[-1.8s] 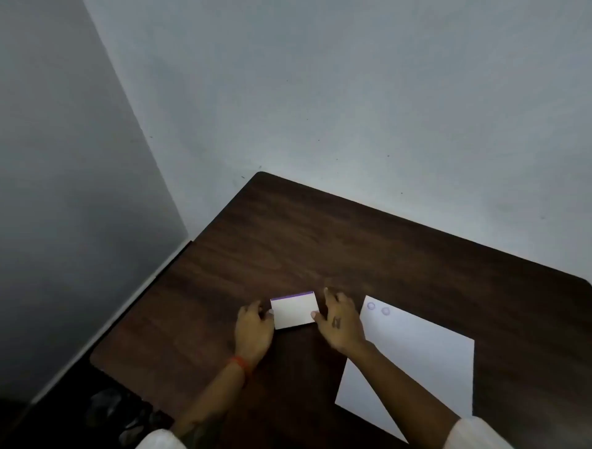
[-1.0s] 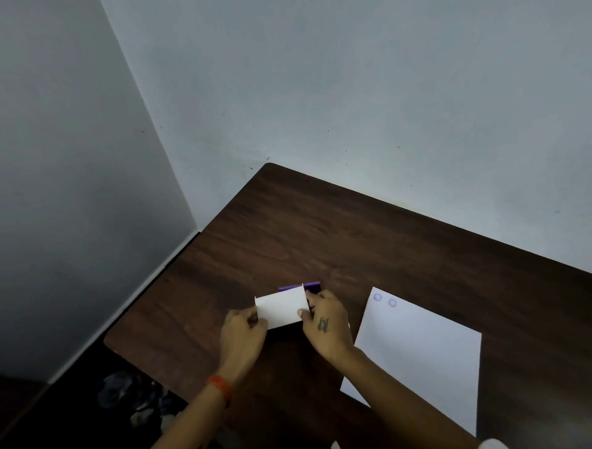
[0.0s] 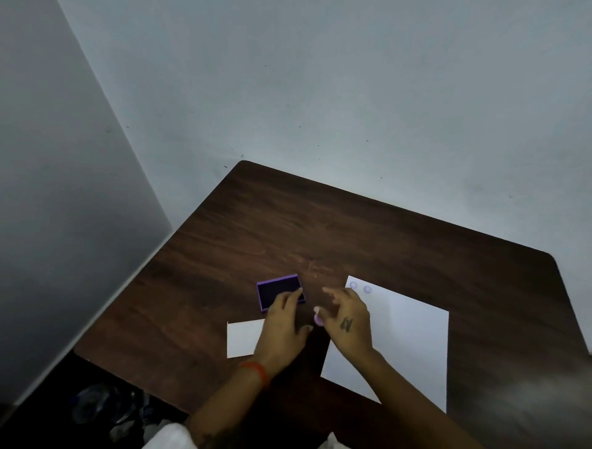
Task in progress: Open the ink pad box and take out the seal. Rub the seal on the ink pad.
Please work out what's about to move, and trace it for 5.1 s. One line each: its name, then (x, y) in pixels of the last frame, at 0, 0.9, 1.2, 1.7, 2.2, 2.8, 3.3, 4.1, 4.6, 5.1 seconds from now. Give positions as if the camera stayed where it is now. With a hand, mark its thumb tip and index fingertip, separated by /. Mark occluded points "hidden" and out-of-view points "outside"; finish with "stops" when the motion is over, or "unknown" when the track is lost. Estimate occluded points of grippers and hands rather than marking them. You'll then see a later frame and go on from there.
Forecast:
purple ink pad: (279, 292) (279, 292) (279, 292) (279, 292) (284, 286) (262, 282) (246, 273) stops
small pink seal stamp: (318, 319) (328, 306) (330, 305) (341, 296) (337, 290) (300, 278) (269, 292) (266, 289) (266, 289) (268, 297)
round pink seal cap: (320, 318) (320, 309) (321, 308) (320, 325) stops
left hand: (309, 325)/(300, 284) (325, 313)/(326, 302) (326, 311)/(326, 300) (323, 330)/(324, 322) (284, 304)/(279, 281) (271, 305)/(258, 274) stops
right hand: (314, 306)/(324, 288) (320, 302)/(322, 301) (320, 300)/(321, 300) (343, 302)/(338, 297) (341, 297)/(332, 290) (300, 286)/(294, 274) (274, 294)/(265, 283) (272, 293)/(264, 283) stops

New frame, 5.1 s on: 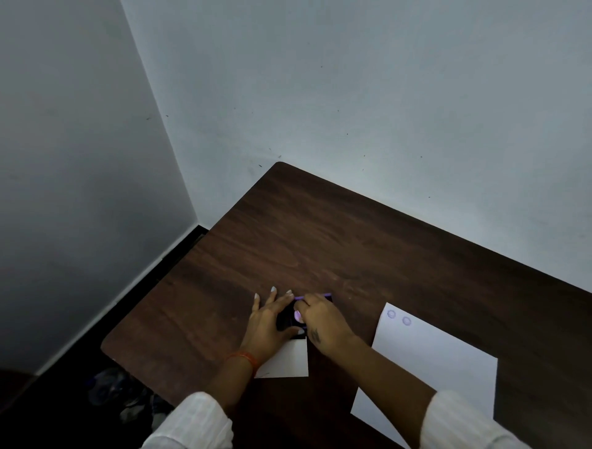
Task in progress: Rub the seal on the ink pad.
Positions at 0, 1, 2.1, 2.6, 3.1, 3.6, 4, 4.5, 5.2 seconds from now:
small pink seal stamp: (300, 316) (309, 314) (323, 306) (314, 301) (323, 296) (322, 301) (326, 309) (323, 311) (309, 315)
right hand: (301, 310)/(296, 300) (309, 314)/(305, 301) (326, 302)/(328, 307) (315, 295)/(313, 295) (326, 292)/(326, 301) (325, 309)/(321, 291) (327, 301)/(326, 306) (325, 309)/(320, 298) (309, 312)/(305, 305)

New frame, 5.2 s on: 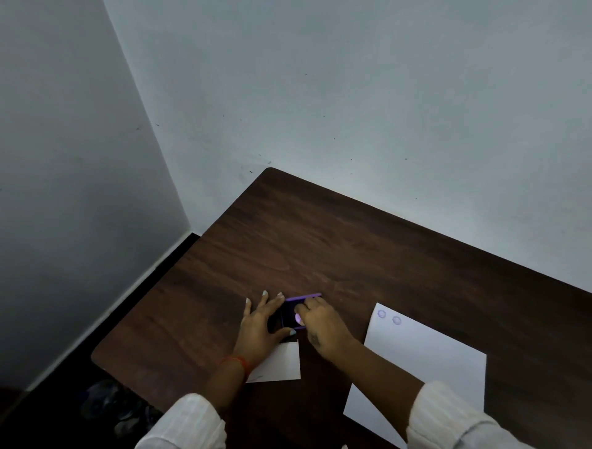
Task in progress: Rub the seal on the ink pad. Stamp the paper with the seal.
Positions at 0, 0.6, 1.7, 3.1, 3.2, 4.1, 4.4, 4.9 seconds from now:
small pink seal stamp: (300, 318) (289, 320) (400, 343) (406, 325) (405, 325) (403, 325) (402, 326) (436, 319)
left hand: (292, 325)/(281, 290) (291, 323)/(282, 290) (307, 319)/(289, 288) (384, 348)/(380, 299) (384, 348)/(380, 299) (384, 348)/(381, 299) (384, 348)/(381, 299) (386, 339)/(379, 291)
right hand: (300, 315)/(295, 308) (291, 316)/(286, 307) (404, 351)/(392, 337) (404, 318)/(410, 320) (404, 319)/(411, 321) (400, 323)/(404, 315) (399, 324)/(404, 317) (432, 317)/(433, 317)

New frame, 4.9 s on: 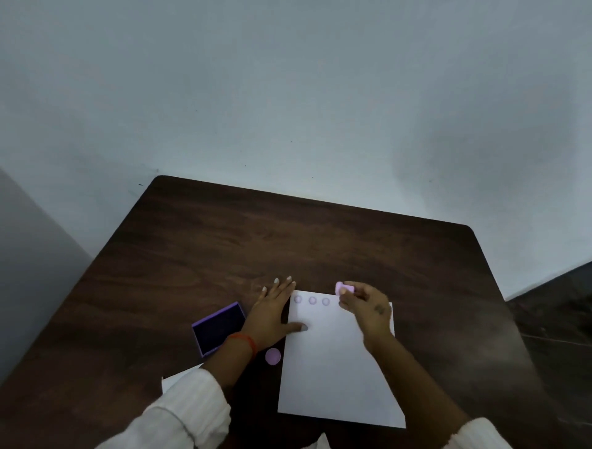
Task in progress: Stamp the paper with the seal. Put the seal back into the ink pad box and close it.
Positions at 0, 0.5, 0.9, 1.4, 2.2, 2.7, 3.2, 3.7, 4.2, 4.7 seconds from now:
white ink pad lid: (178, 380) (178, 380) (178, 380) (178, 380) (178, 380) (178, 380) (178, 380) (178, 380) (178, 380) (196, 388)
small pink seal stamp: (344, 289) (335, 354) (327, 363) (293, 355) (281, 365) (284, 365) (277, 362) (267, 345) stops
round pink seal cap: (273, 356) (273, 356) (271, 358) (276, 357) (275, 366) (272, 368) (265, 366) (266, 350) stops
left hand: (306, 322)/(293, 277) (276, 371)/(268, 332) (275, 364)/(273, 348) (281, 362)/(282, 345) (281, 370)/(283, 360) (279, 372)/(279, 355) (269, 368)/(272, 357) (250, 370)/(242, 341) (184, 379)/(171, 354) (177, 393)/(156, 377)
right hand: (340, 288)/(342, 287) (336, 354)/(326, 350) (327, 363)/(319, 360) (286, 353)/(288, 345) (278, 348)/(282, 348) (274, 357)/(280, 348) (261, 360)/(268, 356) (263, 337)/(266, 341) (221, 366)/(226, 347) (208, 388)/(215, 356)

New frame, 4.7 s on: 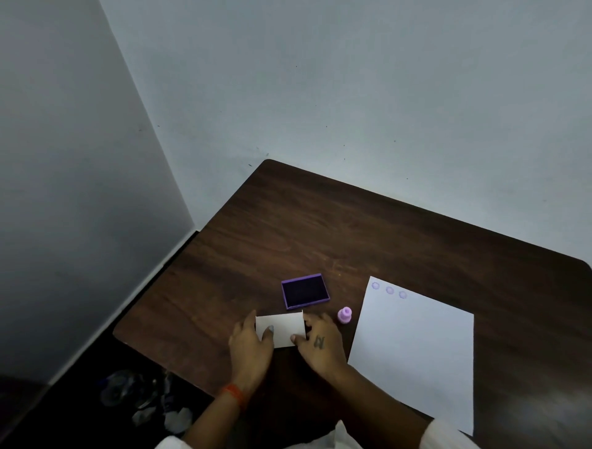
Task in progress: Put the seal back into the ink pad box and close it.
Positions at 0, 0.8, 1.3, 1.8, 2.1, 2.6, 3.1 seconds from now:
white ink pad lid: (280, 331) (308, 287) stops
left hand: (269, 327)/(253, 311) (295, 294)/(280, 281) (294, 298)/(281, 283) (289, 296)/(278, 282) (290, 294)/(279, 281) (286, 297)/(281, 284) (288, 292)/(282, 286)
right hand: (291, 332)/(299, 310) (317, 288)/(324, 276) (316, 291)/(325, 276) (319, 290)/(324, 278) (322, 289)/(326, 282) (321, 288)/(325, 282) (319, 287)/(324, 287)

